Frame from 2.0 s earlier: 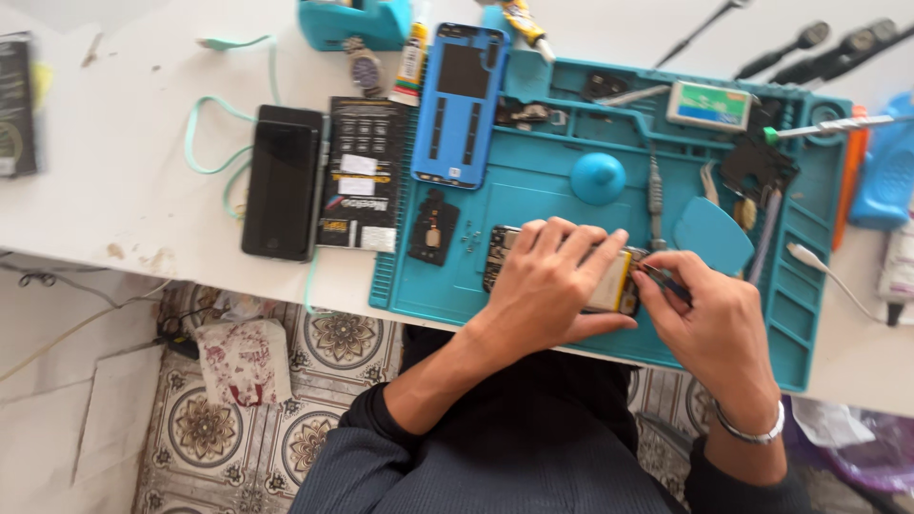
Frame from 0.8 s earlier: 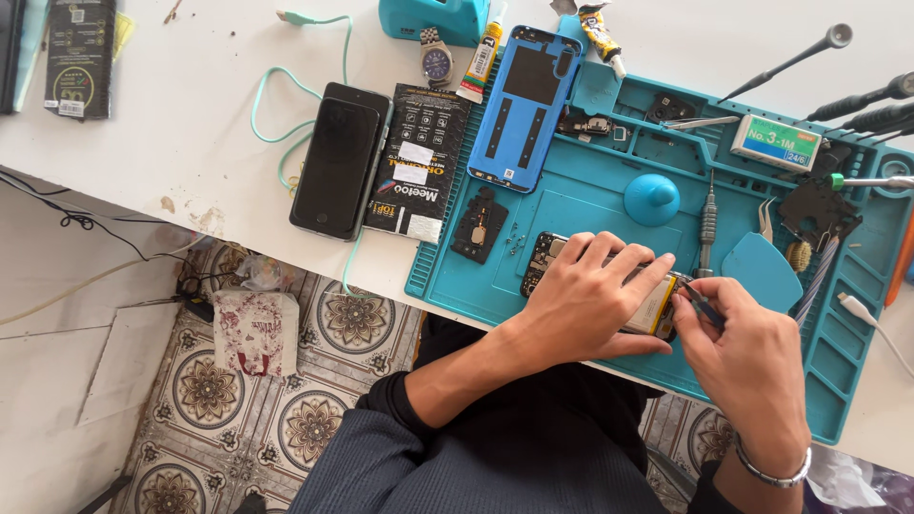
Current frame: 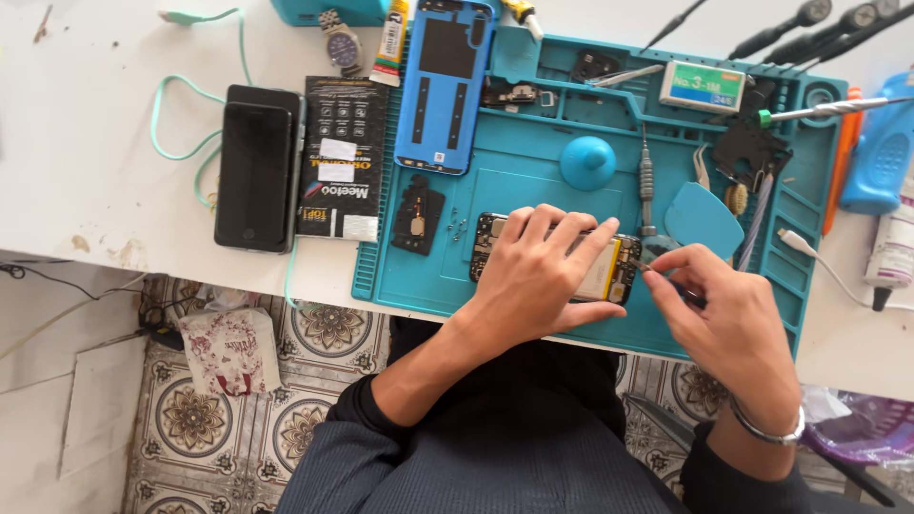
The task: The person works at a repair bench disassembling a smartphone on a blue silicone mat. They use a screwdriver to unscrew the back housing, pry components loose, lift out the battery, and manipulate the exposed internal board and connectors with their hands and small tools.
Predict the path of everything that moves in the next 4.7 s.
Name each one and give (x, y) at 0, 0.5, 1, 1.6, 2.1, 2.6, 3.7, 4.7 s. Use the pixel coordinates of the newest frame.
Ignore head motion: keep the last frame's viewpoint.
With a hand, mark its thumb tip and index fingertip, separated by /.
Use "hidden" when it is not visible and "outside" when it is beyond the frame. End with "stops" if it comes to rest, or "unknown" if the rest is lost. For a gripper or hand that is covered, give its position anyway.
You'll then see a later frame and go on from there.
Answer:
opened smartphone chassis: (557, 258) (557, 259) (560, 260) (564, 260) (562, 261) (578, 273) (564, 265) (641, 223)
white and yellow phone battery: (596, 268) (601, 268) (609, 269) (618, 274) (616, 274) (641, 302) hidden (630, 330)
phone motherboard: (487, 246) (489, 244) (491, 245) (493, 244) (493, 245) (501, 255) (467, 270) (529, 234)
black-handled tweezers: (680, 288) (679, 288) (686, 287) (693, 288) (701, 291) (695, 301) (642, 343) (716, 295)
left hand: (621, 313)/(608, 219) (623, 314)/(608, 218) (627, 319)/(611, 223) (633, 318)/(644, 232) (628, 316)/(628, 249) (630, 330)/(652, 251) (584, 288)/(539, 187) (638, 258)/(567, 173)
right hand: (652, 277)/(662, 266) (648, 275)/(658, 268) (653, 278)/(654, 266) (659, 281)/(655, 262) (665, 283)/(666, 268) (638, 300)/(657, 256) (591, 325)/(627, 309) (667, 271)/(668, 253)

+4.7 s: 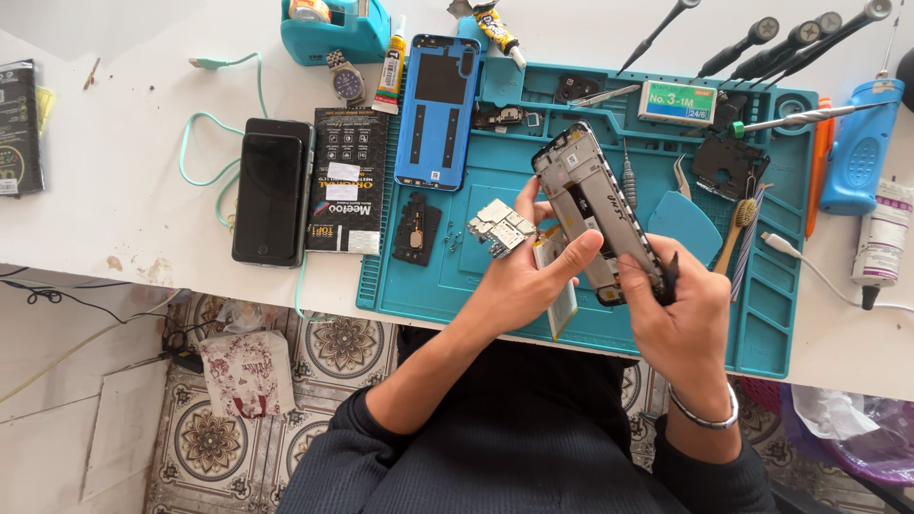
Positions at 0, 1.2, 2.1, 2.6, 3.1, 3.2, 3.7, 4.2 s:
opened smartphone chassis: (600, 214) (633, 223) (650, 214) (663, 214) (681, 206) (680, 207) (628, 251) (628, 248)
white and yellow phone battery: (557, 286) (527, 283) (546, 287) stops
phone motherboard: (501, 228) (557, 237) (598, 243) (612, 253) (626, 248) (613, 245) (571, 205) (565, 205)
black-handled tweezers: (670, 276) (726, 273) (743, 258) (757, 283) (777, 286) (780, 285) (742, 289) (744, 285)
left hand: (593, 242)/(536, 175) (551, 242)/(555, 220) (584, 247)/(581, 230) (584, 260)/(594, 248) (605, 252)/(618, 236) (598, 254)/(609, 234) (551, 210)/(549, 186) (547, 212)/(533, 192)
right hand: (625, 256)/(627, 240) (676, 260)/(672, 248) (691, 247)/(686, 233) (701, 260)/(707, 245) (718, 256)/(728, 238) (721, 258)/(729, 241) (683, 279)/(678, 265) (683, 278)/(679, 260)

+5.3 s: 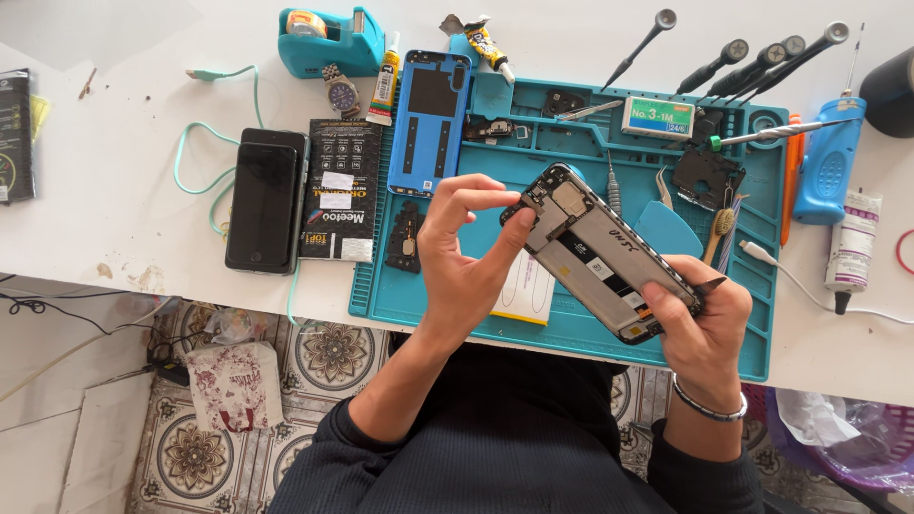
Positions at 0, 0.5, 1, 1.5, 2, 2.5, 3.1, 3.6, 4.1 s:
opened smartphone chassis: (601, 254) (597, 252) (587, 257) (586, 252) (579, 244) (589, 243) (583, 238) (572, 235) (579, 248)
phone motherboard: (548, 208) (545, 208) (530, 217) (530, 213) (526, 204) (536, 203) (532, 195) (524, 193) (517, 221)
black-handled tweezers: (708, 287) (700, 280) (684, 262) (687, 256) (675, 266) (688, 248) (681, 245) (669, 239) (688, 238)
left hand: (529, 215)/(513, 197) (523, 217)/(529, 197) (528, 222)/(535, 204) (527, 217)/(536, 206) (510, 211)/(524, 219) (516, 225)/(538, 222) (521, 238)/(532, 198) (528, 239)/(524, 196) (507, 230)/(507, 220)
right hand: (652, 284)/(647, 268) (647, 279)/(639, 265) (607, 283)/(625, 248) (610, 277)/(634, 241) (601, 269)/(628, 241) (636, 257)/(644, 237) (634, 255)/(638, 236) (612, 257)/(623, 231) (637, 247)/(645, 222)

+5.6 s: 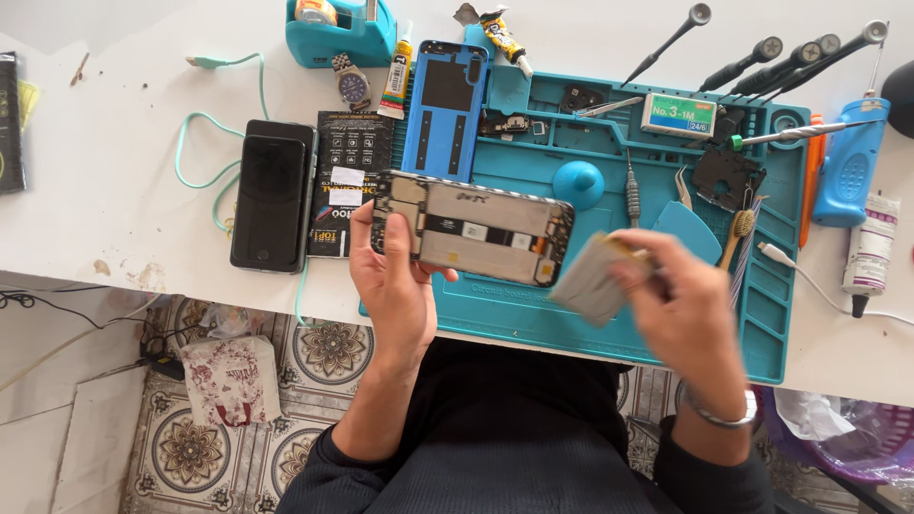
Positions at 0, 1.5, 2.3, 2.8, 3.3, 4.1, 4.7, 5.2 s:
opened smartphone chassis: (473, 230) (562, 266) (564, 267) (569, 266) stops
white and yellow phone battery: (600, 277) (700, 244) stops
phone motherboard: (400, 211) (510, 255) (508, 260) (513, 258) (514, 257) (510, 260) (517, 262) (518, 261)
black-handled tweezers: (654, 274) (631, 266) (635, 274) (641, 274) (643, 273) (641, 275) (651, 276) (649, 277)
left hand: (394, 221)/(393, 206) (531, 273)/(497, 212) (512, 308)/(502, 239) (524, 323)/(512, 289) (521, 315)/(492, 288) (532, 309)/(517, 245) (537, 299)/(524, 230) (529, 295)/(514, 230)
right hand: (615, 264)/(621, 235) (590, 306)/(613, 238) (589, 310)/(612, 239) (592, 306)/(616, 236) (592, 305)/(617, 235) (590, 308)/(616, 237) (597, 310)/(624, 239) (598, 310)/(622, 239)

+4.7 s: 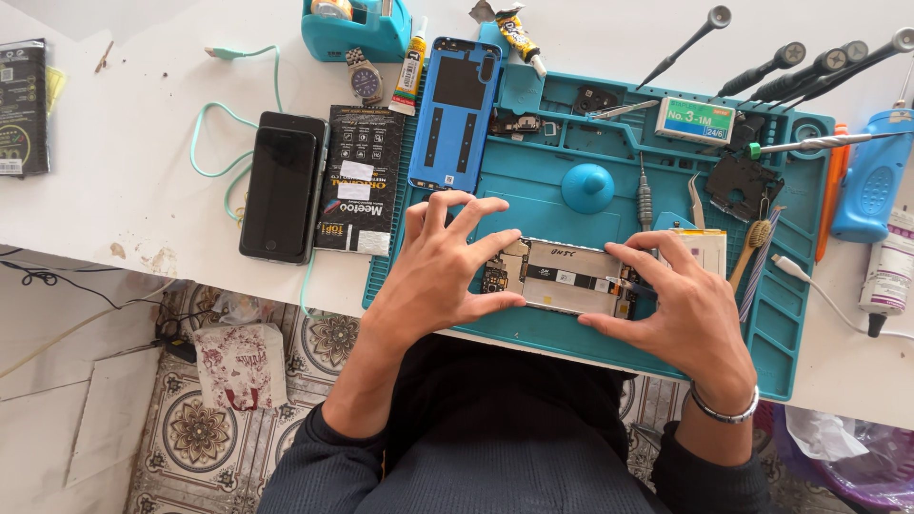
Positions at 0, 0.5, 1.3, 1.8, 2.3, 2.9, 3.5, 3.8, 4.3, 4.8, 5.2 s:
black-handled tweezers: (638, 288) (637, 289) (634, 289) (636, 290) (635, 291) (637, 289) (637, 288) (635, 289) (634, 290) (636, 291) (581, 305)
left hand: (521, 306)/(511, 236) (513, 302)/(502, 236) (514, 301)/(485, 234) (516, 301)/(492, 233) (514, 307)/(493, 233) (512, 305)/(497, 230) (518, 301)/(493, 231) stops
right hand: (583, 320)/(614, 250) (584, 320)/(612, 250) (582, 319)/(609, 248) (582, 318)/(609, 247) (583, 317)/(610, 246) (583, 317)/(610, 246) (585, 316)/(612, 246) (584, 316)/(610, 245) (581, 318)/(608, 247) (584, 317)/(612, 247) (542, 327)/(564, 276)

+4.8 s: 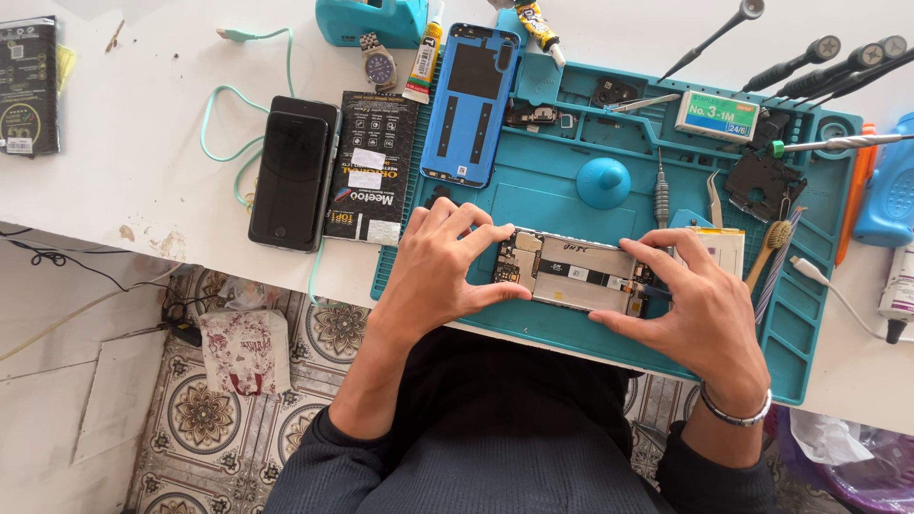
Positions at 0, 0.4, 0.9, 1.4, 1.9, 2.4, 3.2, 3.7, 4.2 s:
opened smartphone chassis: (573, 273) (567, 274) (555, 267) (551, 259) (552, 262) (555, 263) (568, 267) (567, 261) (566, 254)
phone motherboard: (517, 260) (512, 263) (499, 255) (496, 251) (498, 253) (502, 255) (513, 257) (510, 252) (510, 247)
black-handled tweezers: (651, 291) (594, 304) (544, 268) (553, 260) (548, 261) (547, 273) (561, 291) (544, 318) (538, 296)
left hand: (531, 299)/(505, 232) (515, 306)/(501, 227) (499, 300)/(491, 223) (495, 296)/(487, 221) (492, 278)/(488, 226) (495, 279)/(496, 242) (511, 316)/(490, 295) (515, 316)/(500, 290) (511, 287)/(497, 230)
right hand: (596, 316)/(627, 245) (552, 325)/(577, 273) (506, 279)/(529, 246) (507, 269)/(530, 239) (503, 273)/(530, 240) (515, 293)/(530, 260) (542, 292)/(545, 277) (533, 319)/(526, 295) (530, 298)/(531, 275)

